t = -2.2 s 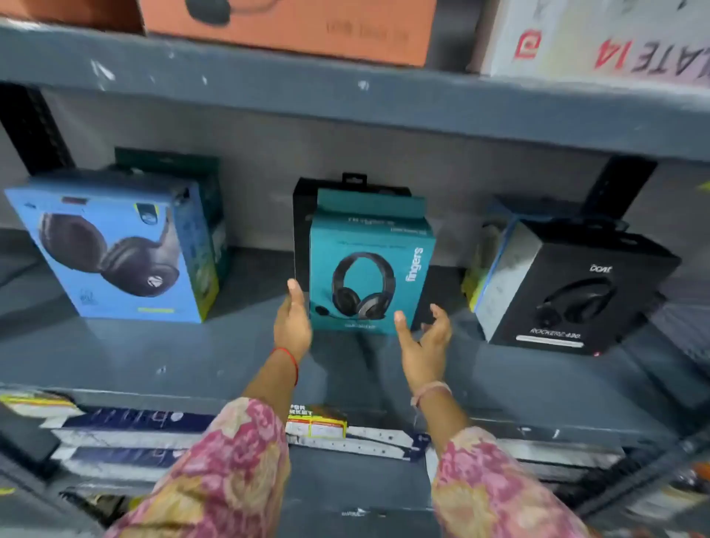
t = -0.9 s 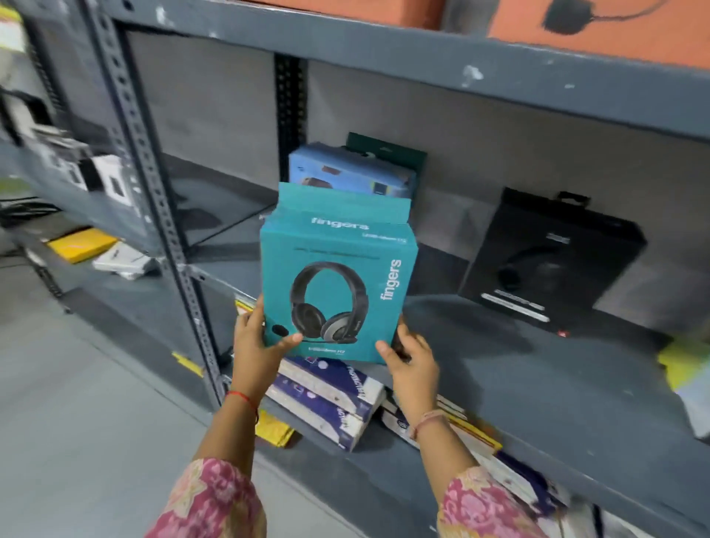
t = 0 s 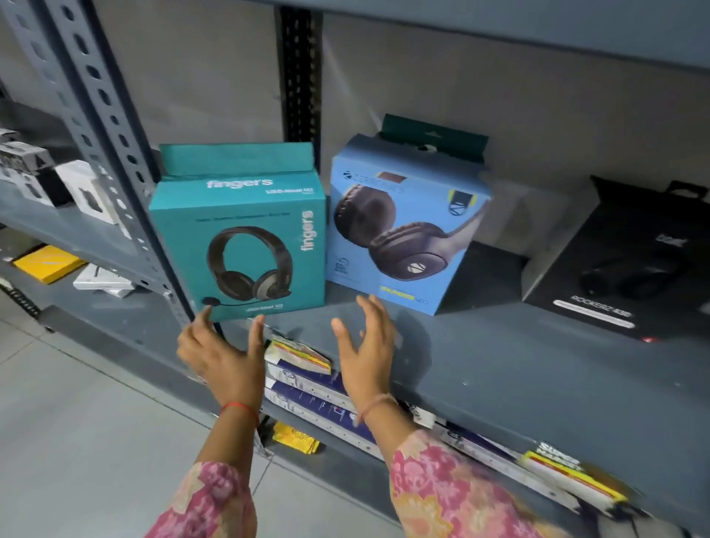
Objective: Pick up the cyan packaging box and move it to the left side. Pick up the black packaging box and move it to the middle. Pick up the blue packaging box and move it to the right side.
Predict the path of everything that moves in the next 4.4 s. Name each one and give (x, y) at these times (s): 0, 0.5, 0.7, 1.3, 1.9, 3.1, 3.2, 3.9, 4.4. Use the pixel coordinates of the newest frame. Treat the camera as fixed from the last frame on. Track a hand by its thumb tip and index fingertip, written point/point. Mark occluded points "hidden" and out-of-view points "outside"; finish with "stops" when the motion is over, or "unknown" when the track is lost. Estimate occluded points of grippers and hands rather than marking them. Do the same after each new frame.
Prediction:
black boAt headphone box: outside outside outside outside outside (657, 313) stops
blue Zebronics headphone box: (405, 227) (405, 227) (405, 227) (405, 227) (405, 227) (414, 227) (426, 238) (608, 396) outside
left hand: (265, 314)/(215, 308) (643, 392)/(612, 375) outside unknown
right hand: (331, 318)/(351, 297) outside outside outside outside (413, 290)/(453, 260) (424, 299)/(457, 269) (558, 428)/(571, 421) outside

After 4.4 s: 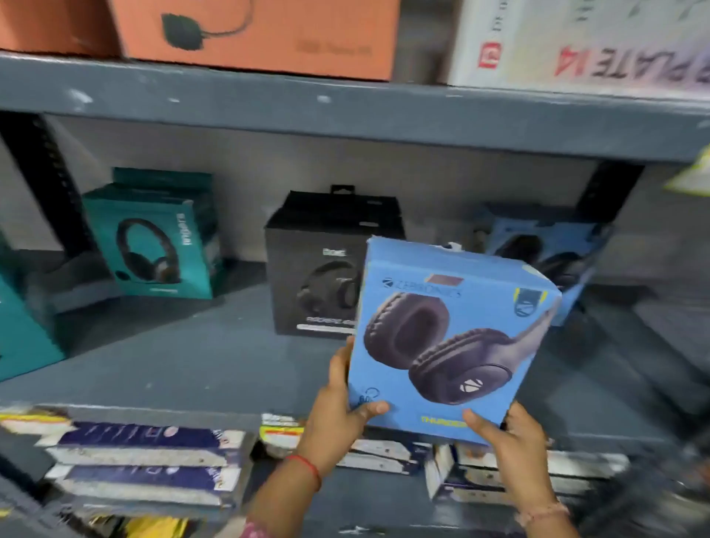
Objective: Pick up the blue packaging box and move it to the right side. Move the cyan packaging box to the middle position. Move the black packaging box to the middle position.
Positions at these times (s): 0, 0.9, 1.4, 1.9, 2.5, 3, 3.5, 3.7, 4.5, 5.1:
cyan Fingers headset box: (20, 327) (20, 327) (20, 327) outside (86, 274) (161, 266) (170, 266) (156, 289) (108, 303) (108, 303)
black boAt headphone box: (316, 280) (316, 280) (316, 280) (316, 280) (316, 280) (316, 280) (316, 280) (316, 280) (316, 280) (351, 275)
blue Zebronics headphone box: (449, 342) (549, 301) (569, 304) stops
cyan Fingers headset box: (155, 238) (155, 238) (155, 238) (155, 238) (155, 238) (155, 238) (161, 185) (157, 195) (171, 229) (171, 229)
left hand: (386, 407)/(358, 345) (519, 348)/(486, 303) (276, 367)/(267, 356) outside outside (108, 312)/(98, 283) (110, 327)/(134, 298) (89, 356)/(113, 325) (47, 430)/(46, 378) (314, 322)/(308, 286)
right hand: (461, 418)/(470, 403) (565, 359)/(613, 343) (291, 387)/(335, 328) (29, 333)/(79, 291) (92, 295)/(128, 284) (162, 306)/(202, 280) (167, 324)/(200, 284) (153, 351)/(198, 303) (175, 387)/(255, 323) (369, 316)/(384, 284)

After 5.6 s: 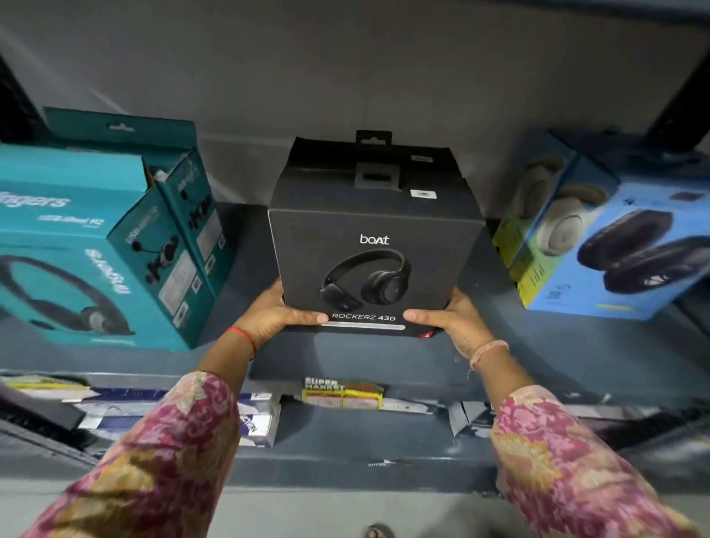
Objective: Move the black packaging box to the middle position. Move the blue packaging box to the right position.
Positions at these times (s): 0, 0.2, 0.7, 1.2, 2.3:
black boAt headphone box: (372, 264) (370, 278) (353, 279) stops
blue Zebronics headphone box: (627, 244) (627, 244) (627, 244) (590, 245) (603, 280)
black boAt headphone box: (372, 161) (371, 168) (363, 173) stops
blue Zebronics headphone box: (544, 189) (544, 189) (544, 189) (544, 189) (638, 174)
left hand: (326, 324)/(317, 284) (321, 344)/(316, 300) (320, 358)/(261, 305) (590, 303)/(503, 250) (607, 353)/(562, 293)
right hand: (403, 320)/(412, 285) (404, 340)/(416, 301) (432, 352)/(511, 301) (641, 294)/(689, 265) (674, 345)/(656, 316)

